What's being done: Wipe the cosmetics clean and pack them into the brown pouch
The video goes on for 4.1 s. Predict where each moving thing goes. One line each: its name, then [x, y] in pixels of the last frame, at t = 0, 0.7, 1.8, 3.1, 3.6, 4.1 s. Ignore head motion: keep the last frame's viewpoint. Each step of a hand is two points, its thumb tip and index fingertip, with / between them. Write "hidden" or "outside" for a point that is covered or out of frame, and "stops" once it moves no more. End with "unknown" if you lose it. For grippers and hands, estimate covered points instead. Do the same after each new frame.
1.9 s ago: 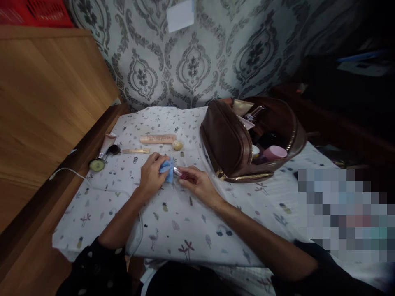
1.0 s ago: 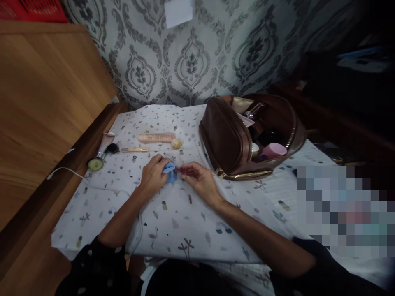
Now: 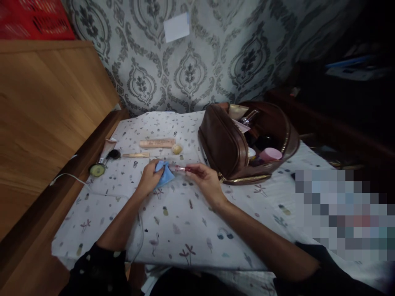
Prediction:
blue cleaning cloth: [164, 173] [175, 183] [236, 141] [220, 152] stops
clear pink lip gloss tube: [179, 169] [185, 163] [374, 75] hidden hidden hidden
left hand: [165, 166]/[167, 164] [179, 172]/[178, 169] [224, 138]/[244, 127] [205, 147]/[235, 132] [203, 150]/[236, 130] [204, 151]/[233, 132]
right hand: [184, 173]/[186, 169] [184, 177]/[185, 174] [356, 84]/[354, 84] [232, 116]/[222, 114] [228, 117]/[219, 115] [224, 119]/[216, 117]

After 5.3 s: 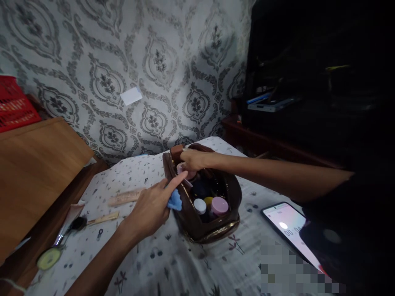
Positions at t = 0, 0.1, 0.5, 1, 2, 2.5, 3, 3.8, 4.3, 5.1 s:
blue cleaning cloth: [175, 200] [170, 201] [145, 225] [111, 213] [94, 245] [145, 253] [135, 256] [132, 259] [130, 257] [139, 256]
small dark round jar: [79, 223] [79, 223] [79, 223] [79, 223] [107, 222] [159, 241] [151, 242] [150, 240] [143, 244] [181, 152]
left hand: [160, 204]/[182, 173] [156, 207]/[170, 171] [135, 234]/[147, 215] [103, 222]/[109, 209] [103, 228]/[104, 221] [154, 230]/[153, 231] [142, 224]/[149, 226] [139, 223]/[146, 229] [138, 223]/[141, 232] [147, 222]/[151, 230]
right hand: [186, 169]/[185, 169] [183, 160]/[181, 163] [158, 178]/[171, 184] [136, 253]/[148, 262] [147, 254]/[145, 251] [153, 252]/[151, 241] [139, 267]/[140, 239] [140, 262]/[141, 234] [136, 268]/[138, 239] [177, 156]/[183, 149]

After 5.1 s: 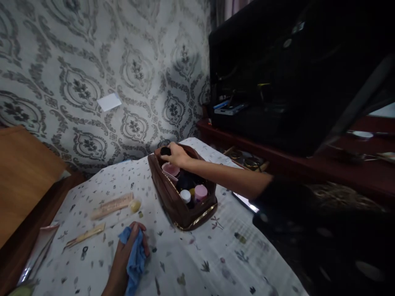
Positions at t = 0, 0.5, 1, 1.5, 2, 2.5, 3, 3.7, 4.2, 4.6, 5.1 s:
blue cleaning cloth: [135, 256] [138, 253] [139, 255] [141, 254] [140, 255] [140, 259] [140, 259] [139, 262] [136, 271] [104, 281] [58, 270]
left hand: [140, 221]/[144, 229] [143, 221]/[146, 230] [145, 223]/[147, 231] [146, 223]/[148, 232] [146, 224]/[149, 231] [146, 227]/[149, 234] [147, 228]/[150, 234] [147, 228]/[150, 234] [142, 229]/[144, 233] [111, 250]/[111, 253] [45, 286]/[55, 265]
right hand: [162, 156]/[167, 149] [161, 162]/[165, 154] [162, 165]/[162, 159] [164, 157]/[162, 157] [170, 154]/[165, 155] [171, 160]/[171, 162] [172, 162]/[170, 163] [161, 155]/[162, 155] [118, 263]/[131, 253] [134, 263]/[140, 273] [132, 272]/[142, 277]

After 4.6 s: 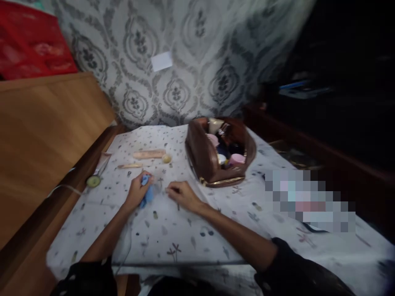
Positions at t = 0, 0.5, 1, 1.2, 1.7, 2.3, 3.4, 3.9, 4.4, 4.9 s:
blue cleaning cloth: [147, 192] [116, 178] [106, 178] [113, 179] [156, 184] [169, 186] [170, 185] [178, 183] [173, 182] [180, 182]
green jar with black lid: [93, 181] [93, 181] [116, 180] [126, 180] [152, 180] [176, 187] [177, 186] [184, 189] [180, 190] [191, 175]
left hand: [154, 177]/[152, 180] [110, 182]/[114, 175] [106, 180]/[104, 177] [110, 181]/[108, 176] [155, 181]/[159, 175] [173, 175]/[172, 180] [178, 189]/[175, 175] [184, 181]/[183, 177] [180, 173]/[178, 177] [180, 173]/[179, 169]
right hand: [167, 191]/[169, 198] [166, 194]/[171, 200] [166, 194]/[170, 201] [167, 193]/[171, 201] [170, 192]/[167, 180] [172, 194]/[170, 181] [174, 193]/[175, 180] [183, 196]/[181, 181] [179, 198]/[178, 182] [191, 175]/[188, 170]

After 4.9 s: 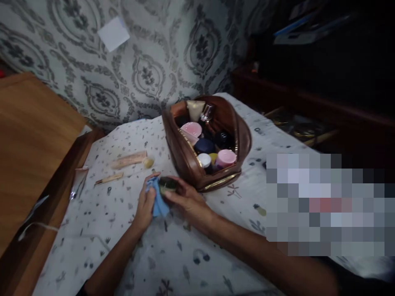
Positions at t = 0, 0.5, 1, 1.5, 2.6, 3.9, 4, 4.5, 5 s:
blue cleaning cloth: [158, 198] [157, 204] [151, 202] [148, 203] [147, 204] [145, 206] [145, 206] [152, 206] [151, 200]
green jar with black lid: [169, 187] [161, 191] [160, 194] [164, 198] [157, 191] [159, 200] [157, 203] [161, 197] [166, 198]
left hand: [153, 188]/[157, 179] [159, 196]/[159, 186] [144, 191]/[158, 185] [150, 190]/[158, 186] [145, 188]/[153, 182] [145, 189]/[152, 187] [145, 194]/[155, 185] [157, 196]/[161, 187] [153, 190]/[159, 187]
right hand: [162, 195]/[164, 181] [159, 189]/[155, 195] [156, 193]/[153, 191] [157, 213]/[158, 190] [156, 205]/[158, 183] [151, 216]/[158, 191] [154, 214]/[161, 194] [159, 203]/[162, 193] [157, 211]/[164, 192]

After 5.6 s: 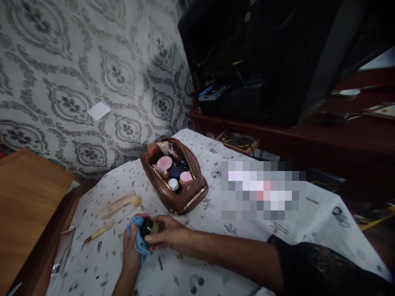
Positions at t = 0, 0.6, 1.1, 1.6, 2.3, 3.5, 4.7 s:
blue cleaning cloth: [139, 238] [135, 233] [132, 229] [136, 231] [136, 230] hidden hidden
green jar with black lid: [150, 229] [147, 232] [144, 228] [144, 234] [144, 228] [148, 227] [151, 203]
right hand: [144, 240]/[147, 226] [146, 226]/[146, 225] [144, 231]/[146, 221] [145, 227]/[151, 226] [144, 231]/[150, 222] [149, 240]/[139, 229] [156, 214]/[144, 202]

